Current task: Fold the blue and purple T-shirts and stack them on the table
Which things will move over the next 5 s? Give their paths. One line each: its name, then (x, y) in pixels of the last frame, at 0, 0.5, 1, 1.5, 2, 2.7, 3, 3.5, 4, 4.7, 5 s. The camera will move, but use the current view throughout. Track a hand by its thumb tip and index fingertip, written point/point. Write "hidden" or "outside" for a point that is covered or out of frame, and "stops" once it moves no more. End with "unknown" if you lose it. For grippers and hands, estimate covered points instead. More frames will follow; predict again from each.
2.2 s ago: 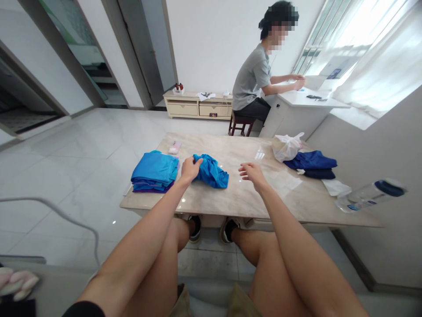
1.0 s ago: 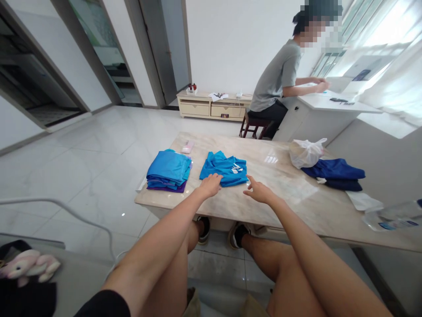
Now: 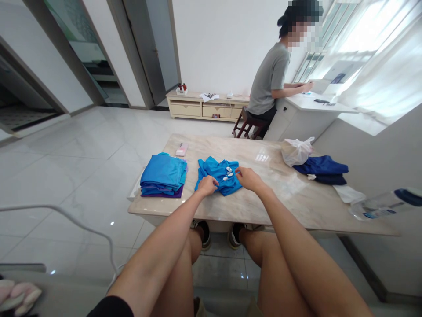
blue T-shirt with white print: (220, 176) (222, 195) (240, 168) (234, 194) (238, 195) (232, 194) (233, 153) (230, 189) (239, 192) stops
left hand: (216, 187)/(219, 185) (218, 174)/(214, 171) (214, 167)/(216, 165) (227, 194)/(223, 188) (229, 191)/(227, 189) (221, 179)/(218, 180) (205, 160)/(201, 156) (212, 192)/(205, 190) (232, 176)/(233, 174) (242, 190)/(236, 190) (236, 185)/(231, 181)
right hand: (237, 175)/(235, 172) (232, 183)/(236, 185) (249, 177)/(249, 171) (250, 190)/(243, 188) (243, 194)/(243, 180) (246, 180)/(245, 180) (272, 162)/(270, 161) (253, 195)/(252, 192) (240, 185)/(239, 165) (257, 171)/(247, 160) (259, 167)/(252, 163)

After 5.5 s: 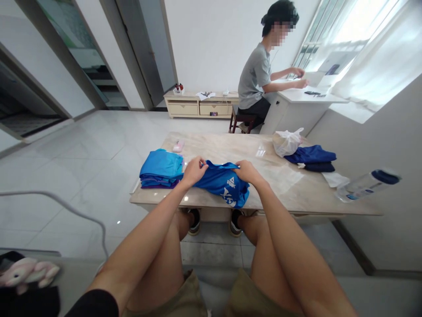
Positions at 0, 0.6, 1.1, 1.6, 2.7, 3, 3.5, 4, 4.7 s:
blue T-shirt with white print: (222, 182) (222, 184) (219, 183) (210, 178) (217, 191) (222, 190) (218, 194) (220, 203) (217, 202)
left hand: (207, 166)/(205, 165) (217, 167)/(214, 168) (212, 164)/(218, 163) (202, 165)/(197, 168) (216, 170)/(219, 170) (215, 184)/(215, 176) (199, 186)/(193, 182) (165, 186)/(167, 185) (129, 192)/(136, 185)
right hand: (232, 165)/(231, 169) (220, 170)/(219, 173) (234, 168)/(224, 164) (245, 151)/(240, 153) (215, 182)/(211, 177) (233, 163)/(227, 162) (238, 164)/(237, 168) (267, 190)/(267, 192) (291, 188)/(283, 184)

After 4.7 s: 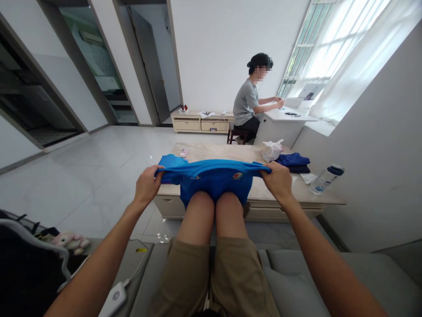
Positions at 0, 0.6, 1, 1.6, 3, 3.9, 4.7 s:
blue T-shirt with white print: (216, 179) (216, 181) (219, 175) (223, 184) (219, 167) (222, 180) (220, 180)
left hand: (162, 171)/(164, 169) (168, 164)/(166, 166) (193, 162)/(190, 155) (207, 161)/(203, 156) (204, 165)/(203, 160) (199, 185)/(198, 187) (205, 177)/(204, 171)
right hand: (262, 169)/(258, 168) (260, 163)/(260, 163) (240, 161)/(241, 154) (232, 161)/(236, 157) (236, 167)/(239, 162) (248, 190)/(248, 192) (236, 180)/(239, 174)

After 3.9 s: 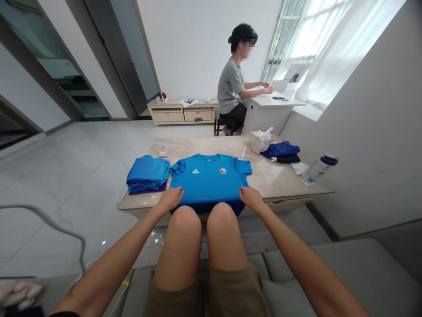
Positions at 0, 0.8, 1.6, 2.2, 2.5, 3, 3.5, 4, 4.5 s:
blue T-shirt with white print: (210, 181) (207, 179) (207, 185) (209, 186) (209, 187) (201, 184) (203, 184) (209, 187) (209, 187)
left hand: (183, 191)/(182, 192) (190, 178)/(189, 171) (182, 190)/(181, 183) (182, 192)/(182, 183) (182, 192)/(183, 183) (183, 192)/(183, 183) (184, 192)/(183, 182) (174, 181)/(171, 179) (167, 172)/(166, 170)
right hand: (239, 190)/(239, 192) (226, 177)/(229, 170) (252, 175)/(256, 176) (253, 176)/(254, 179) (253, 179)/(256, 179) (221, 175)/(221, 176) (224, 180)/(227, 172) (244, 181)/(247, 176) (244, 181)/(246, 176)

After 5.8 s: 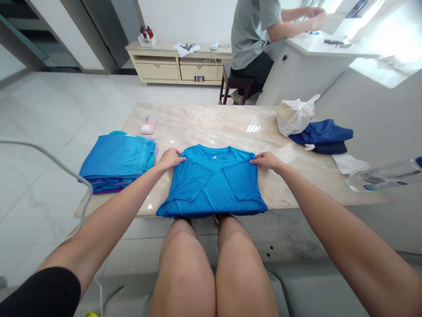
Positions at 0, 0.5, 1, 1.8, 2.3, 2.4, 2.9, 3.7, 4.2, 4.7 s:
blue T-shirt with white print: (214, 182) (216, 158) (212, 177) (213, 180) (216, 166) (216, 170) stops
left hand: (188, 158)/(181, 156) (186, 103)/(178, 104) (168, 177)/(173, 173) (191, 174)/(188, 160) (185, 186)/(188, 177) (181, 199)/(185, 196) (187, 254)/(188, 255) (191, 242)/(179, 244) (186, 244)/(179, 248) (173, 246)/(175, 247)
right hand: (250, 161)/(255, 160) (254, 101)/(255, 97) (265, 183)/(263, 181) (242, 174)/(244, 161) (240, 179)/(238, 168) (245, 192)/(242, 182) (229, 264)/(228, 248) (232, 252)/(232, 239) (231, 252)/(230, 239) (241, 252)/(236, 243)

